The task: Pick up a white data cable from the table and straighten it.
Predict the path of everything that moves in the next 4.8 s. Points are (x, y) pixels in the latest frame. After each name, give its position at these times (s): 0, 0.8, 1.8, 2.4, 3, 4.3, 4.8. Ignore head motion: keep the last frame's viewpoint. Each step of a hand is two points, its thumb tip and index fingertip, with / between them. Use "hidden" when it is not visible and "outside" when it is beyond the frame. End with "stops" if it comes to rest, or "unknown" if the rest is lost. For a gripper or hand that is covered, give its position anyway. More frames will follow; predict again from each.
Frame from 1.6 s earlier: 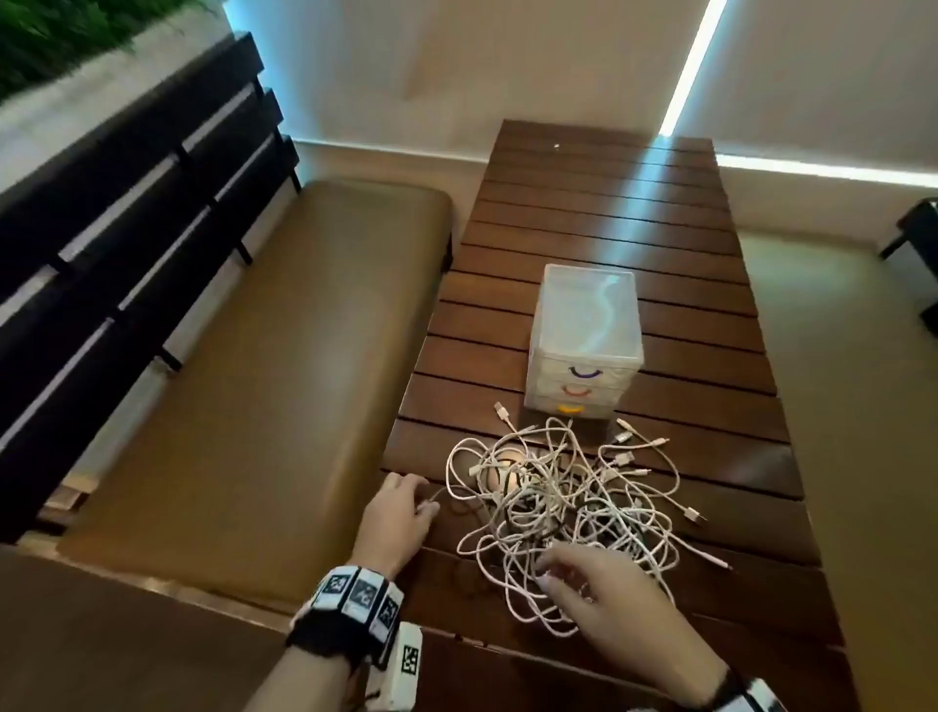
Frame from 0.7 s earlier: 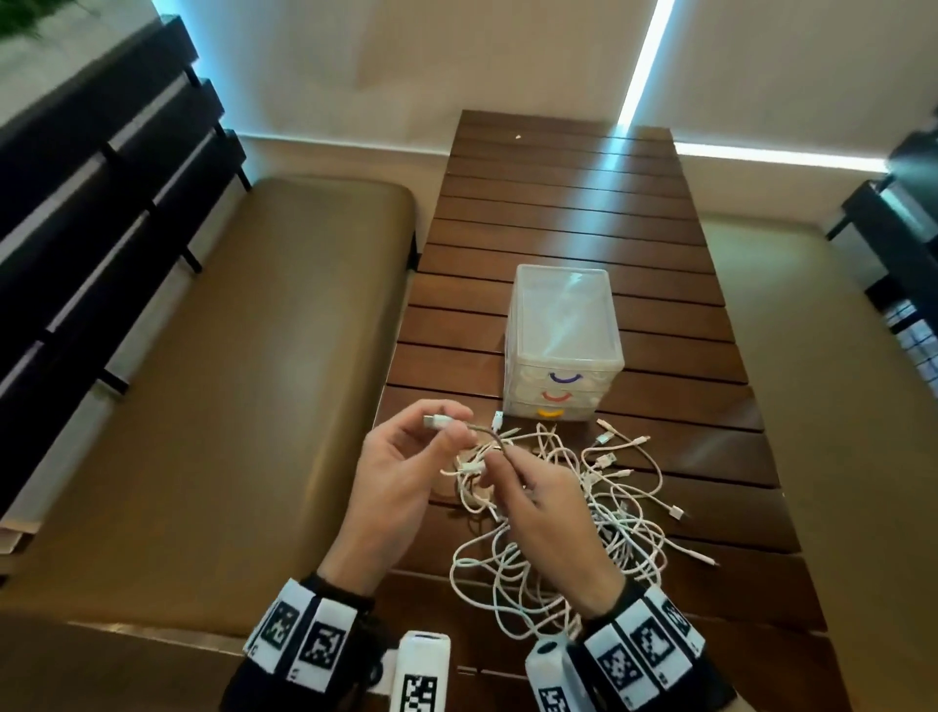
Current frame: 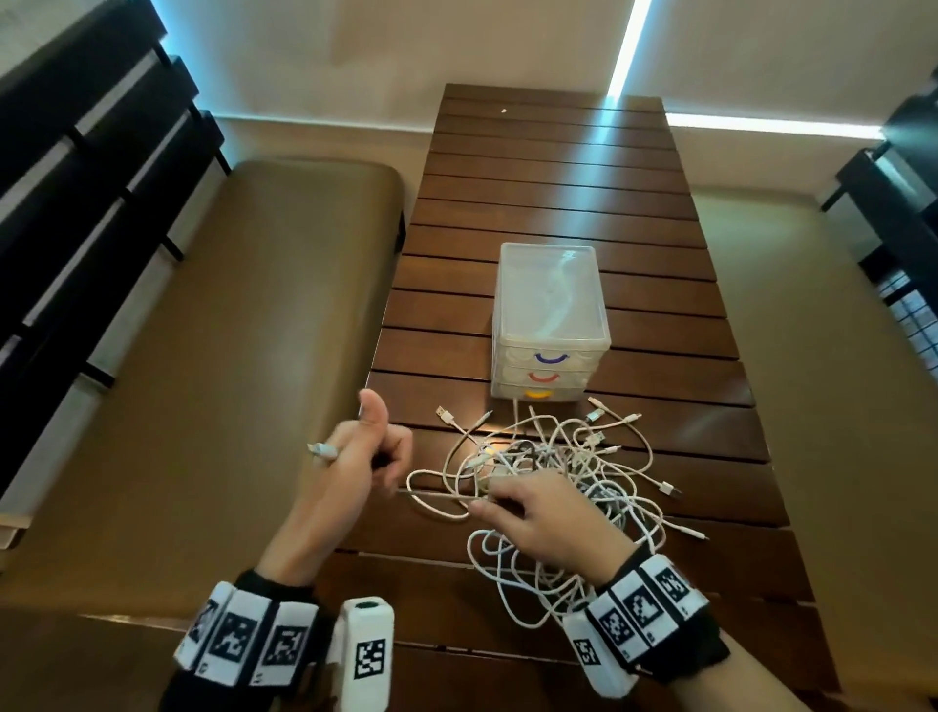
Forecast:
white data cable: (422, 493) (455, 498) (399, 449) (413, 444) (473, 515) (362, 502) (334, 492)
tangled pile of white cables: (572, 484) (564, 497) (571, 503) (584, 515) (581, 513) (578, 514) (562, 516)
left hand: (370, 391)/(386, 486) (478, 461)/(464, 507) (500, 489)/(508, 478) (407, 431)/(434, 432) (479, 493)/(469, 521) (487, 481)/(496, 485) (450, 434)/(466, 460)
right hand: (469, 505)/(500, 522) (475, 499)/(496, 522) (492, 489)/(496, 510) (513, 431)/(523, 463) (485, 505)/(502, 526) (509, 498)/(504, 477) (529, 481)/(526, 467)

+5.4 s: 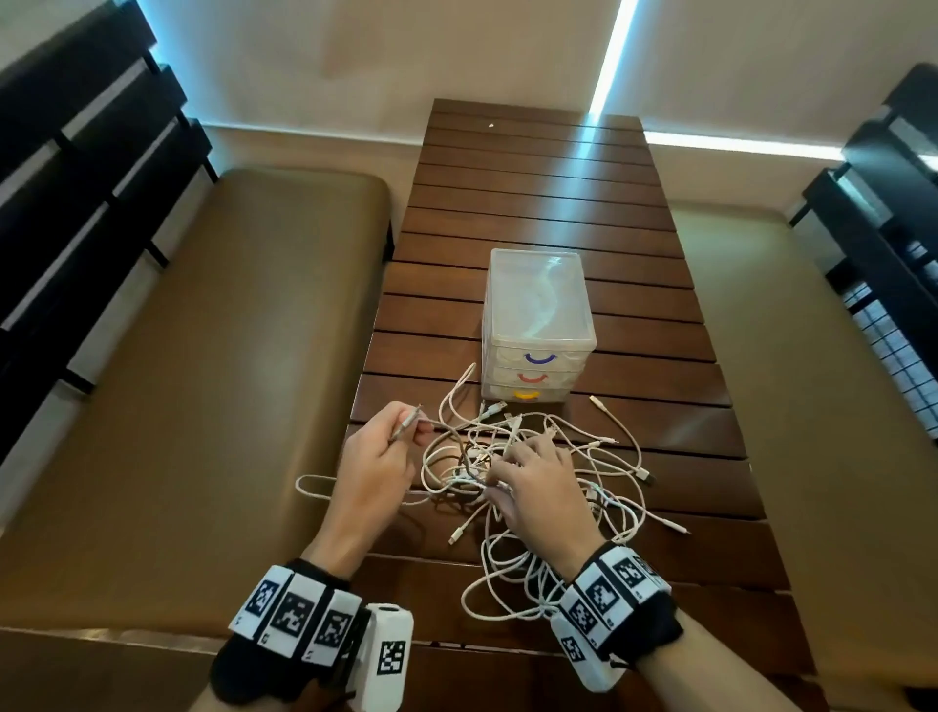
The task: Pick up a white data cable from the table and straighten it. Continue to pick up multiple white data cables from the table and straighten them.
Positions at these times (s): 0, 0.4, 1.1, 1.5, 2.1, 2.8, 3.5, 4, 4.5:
white data cable: (315, 487) (410, 427) (347, 423) (292, 419) (316, 501) (270, 435) (335, 491) (371, 466) (364, 455)
white data cable: hidden hidden hidden hidden hidden hidden hidden (477, 395) (430, 417)
tangled pile of white cables: (557, 499) (553, 498) (560, 507) (544, 510) (542, 512) (511, 509) (514, 502) (546, 491) (546, 491)
left hand: (409, 417)/(433, 432) (414, 406)/(434, 374) (448, 441)/(446, 474) (376, 417)/(398, 431) (442, 460)/(447, 492) (254, 441)/(267, 421) (448, 433)/(441, 474) (508, 422)/(504, 421) (447, 397)/(459, 467)
right hand: (482, 490)/(486, 484) (484, 446)/(480, 449) (476, 480)/(485, 492) (492, 453)/(508, 471) (498, 485)/(485, 471) (479, 459)/(480, 459) (474, 456)/(483, 453) (479, 396)/(480, 395) (448, 460)/(438, 466)

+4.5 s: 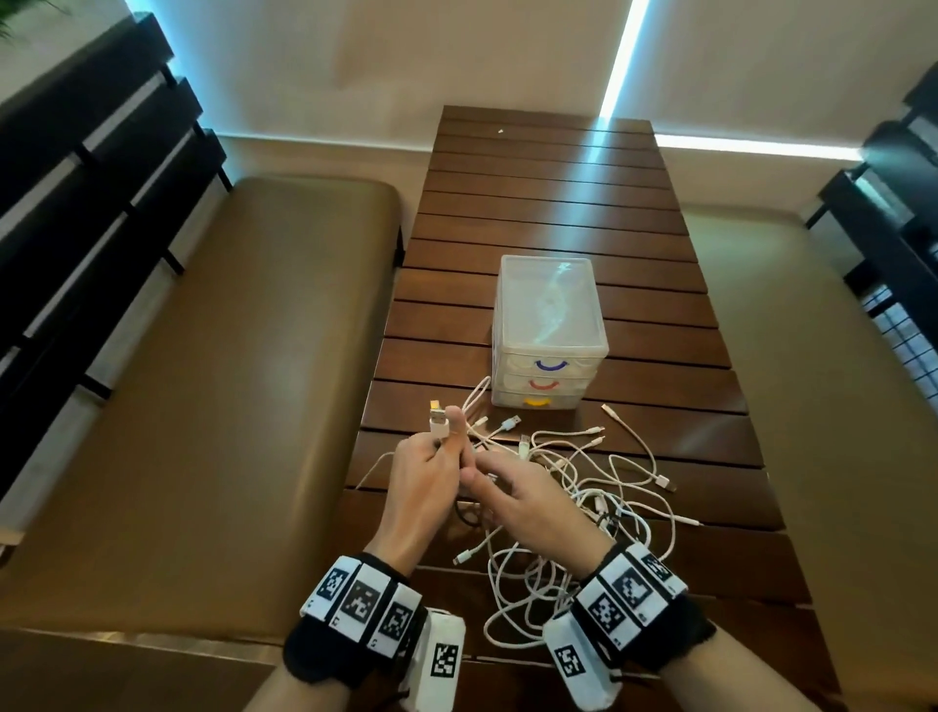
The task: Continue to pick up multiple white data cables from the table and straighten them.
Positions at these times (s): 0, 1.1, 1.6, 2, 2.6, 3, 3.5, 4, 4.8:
white data cable: (375, 464) (379, 432) (332, 356) (359, 420) (399, 442) (391, 455) (347, 406) (263, 369) (374, 479)
white data cable: (441, 426) (438, 488) (454, 414) (446, 482) (440, 519) (402, 464) (440, 482) (416, 437) (481, 472)
tangled pile of white cables: (572, 506) (572, 506) (572, 506) (569, 500) (562, 499) (584, 495) (584, 495) (591, 466) (604, 488)
left hand: (459, 406)/(471, 477) (400, 404)/(471, 467) (349, 315)/(404, 407) (392, 381)/(423, 462) (425, 421)/(451, 486) (424, 427)/(463, 484) (392, 377)/(423, 453) (307, 330)/(353, 397) (495, 454)/(476, 474)
right hand: (460, 470)/(449, 475) (426, 519)/(432, 524) (450, 424)/(479, 436) (490, 529)/(499, 472) (514, 535)/(529, 456) (434, 540)/(430, 533) (454, 488)/(459, 512) (489, 456)/(516, 489) (478, 483)/(493, 519)

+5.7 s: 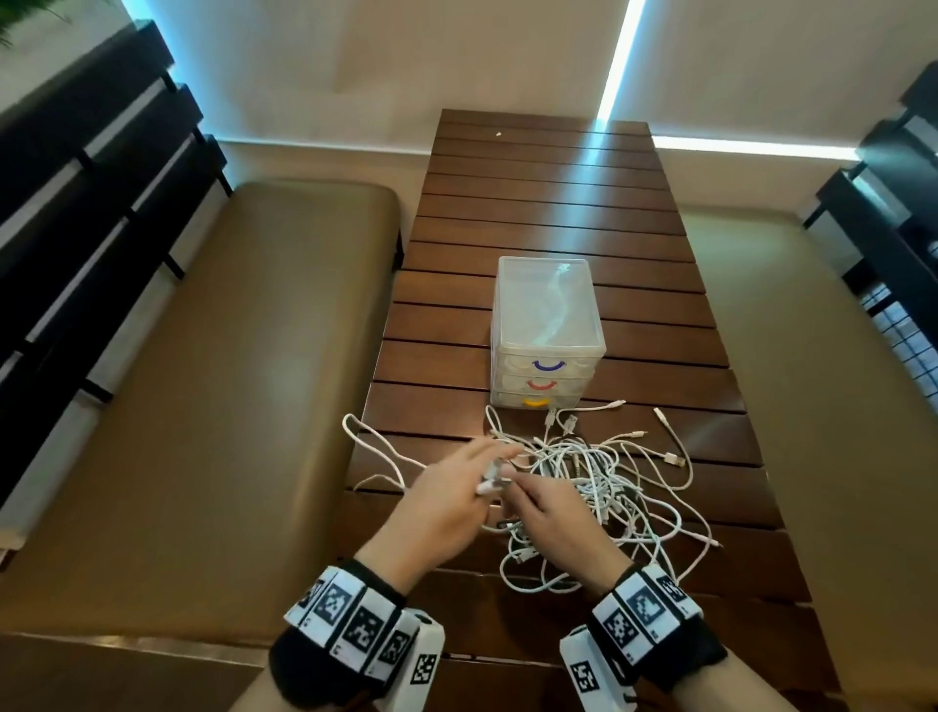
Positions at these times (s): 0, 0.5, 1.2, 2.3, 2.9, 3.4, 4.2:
white data cable: (375, 479) (447, 443) (410, 427) (377, 423) (451, 449) (495, 503) (459, 511)
white data cable: (381, 443) (465, 492) (451, 460) (457, 438) (369, 446) (405, 474) (398, 467)
left hand: (503, 466)/(526, 448) (484, 419)/(472, 484) (428, 403)/(444, 367) (423, 390)/(443, 442) (439, 448)/(482, 399) (503, 501)/(504, 503) (469, 499)/(472, 518)
right hand: (496, 477)/(502, 515) (493, 477)/(504, 522) (499, 493)/(523, 541) (493, 481)/(508, 516) (494, 495)/(504, 510) (495, 508)/(498, 494) (473, 527)/(505, 497)

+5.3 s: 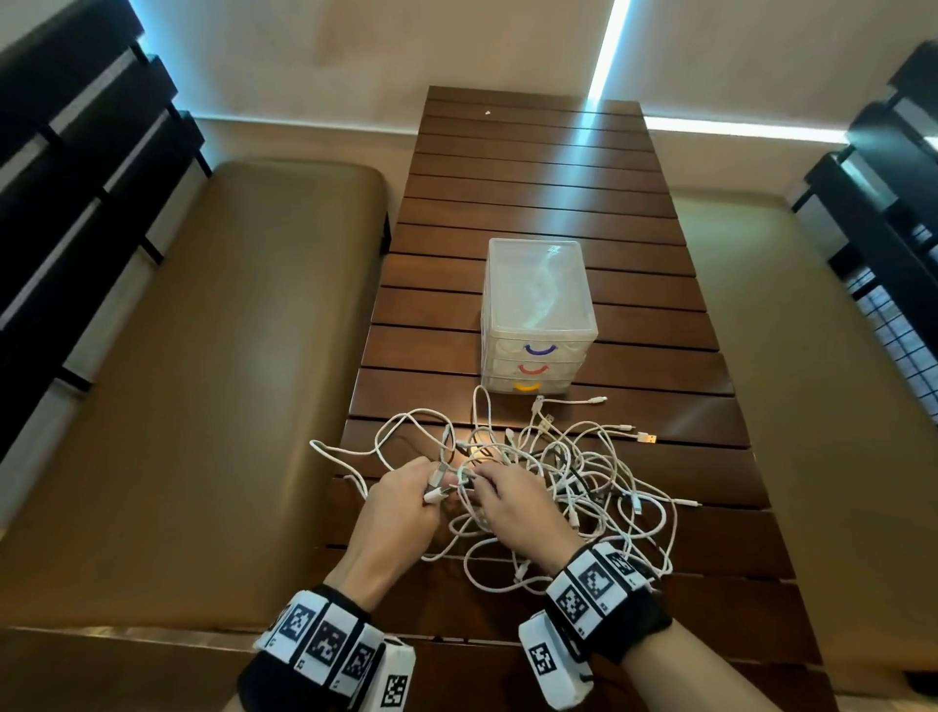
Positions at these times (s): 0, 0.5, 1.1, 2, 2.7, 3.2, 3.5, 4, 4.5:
white data cable: (434, 495) (427, 498) (310, 441) (282, 471) (381, 482) (402, 483) (405, 473) (393, 477) (404, 481)
white data cable: (372, 451) (374, 450) (383, 416) (292, 489) (322, 523) (331, 536) stops
white data cable: hidden hidden (419, 541) (426, 524) (437, 507) (433, 527) (430, 510) (430, 515) (423, 489)
left hand: (449, 474)/(458, 500) (438, 480)/(452, 507) (326, 421)/(354, 439) (297, 447)/(341, 476) (393, 456)/(435, 492) (420, 457)/(455, 500) (452, 461)/(461, 491) (430, 459)/(470, 469) (459, 461)/(480, 440)
right hand: (473, 479)/(465, 499) (477, 476)/(468, 476) (470, 500)/(460, 493) (438, 539)/(435, 535) (437, 527)/(435, 517) (445, 547)/(420, 511) (459, 529)/(429, 513) (463, 506)/(441, 515) (435, 517)/(421, 511)

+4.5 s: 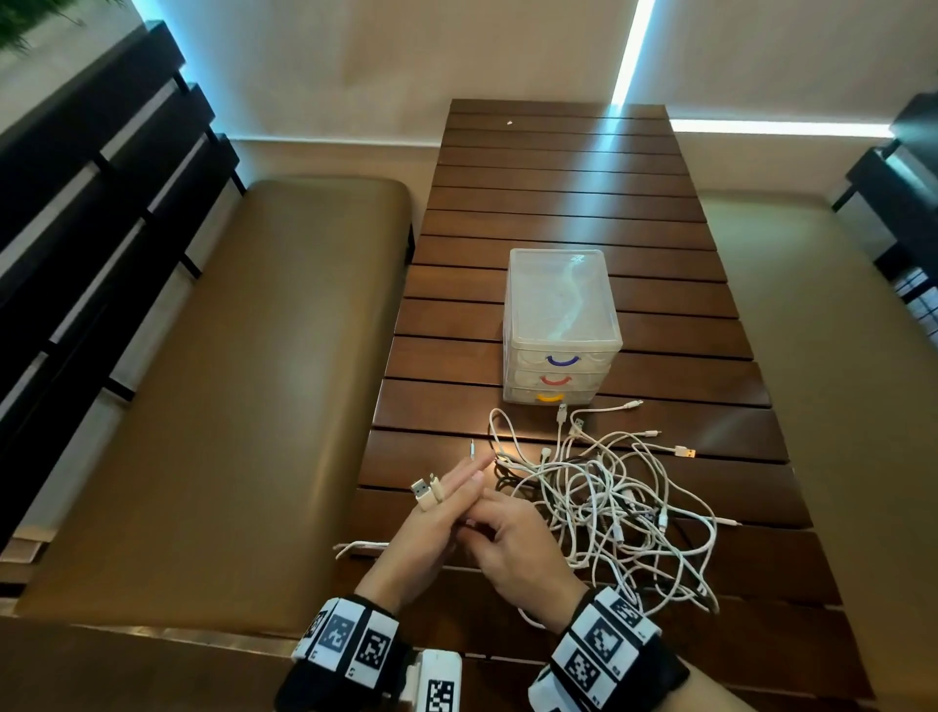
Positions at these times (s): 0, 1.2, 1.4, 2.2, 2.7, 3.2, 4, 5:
white data cable: (425, 495) (455, 470) (317, 409) (450, 482) (480, 508) (445, 481) (487, 458) (288, 433)
white data cable: (359, 546) (364, 507) (324, 418) (365, 516) (371, 509) (369, 511) (377, 487) (303, 477)
white data cable: (444, 502) (492, 494) (438, 442) (482, 533) (489, 533) (484, 491) (502, 472) (348, 444)
left hand: (479, 475)/(501, 453) (479, 442)/(486, 486) (350, 377)/(383, 404) (456, 452)/(480, 471) (482, 491)/(520, 448) (475, 445)/(489, 483) (480, 459)/(509, 388) (287, 431)/(308, 438)
right hand: (456, 531)/(441, 525) (500, 505)/(522, 533) (509, 513)/(531, 548) (507, 532)/(534, 564) (506, 504)/(514, 539) (523, 492)/(536, 524) (524, 462)/(531, 493) (514, 481)/(518, 503)

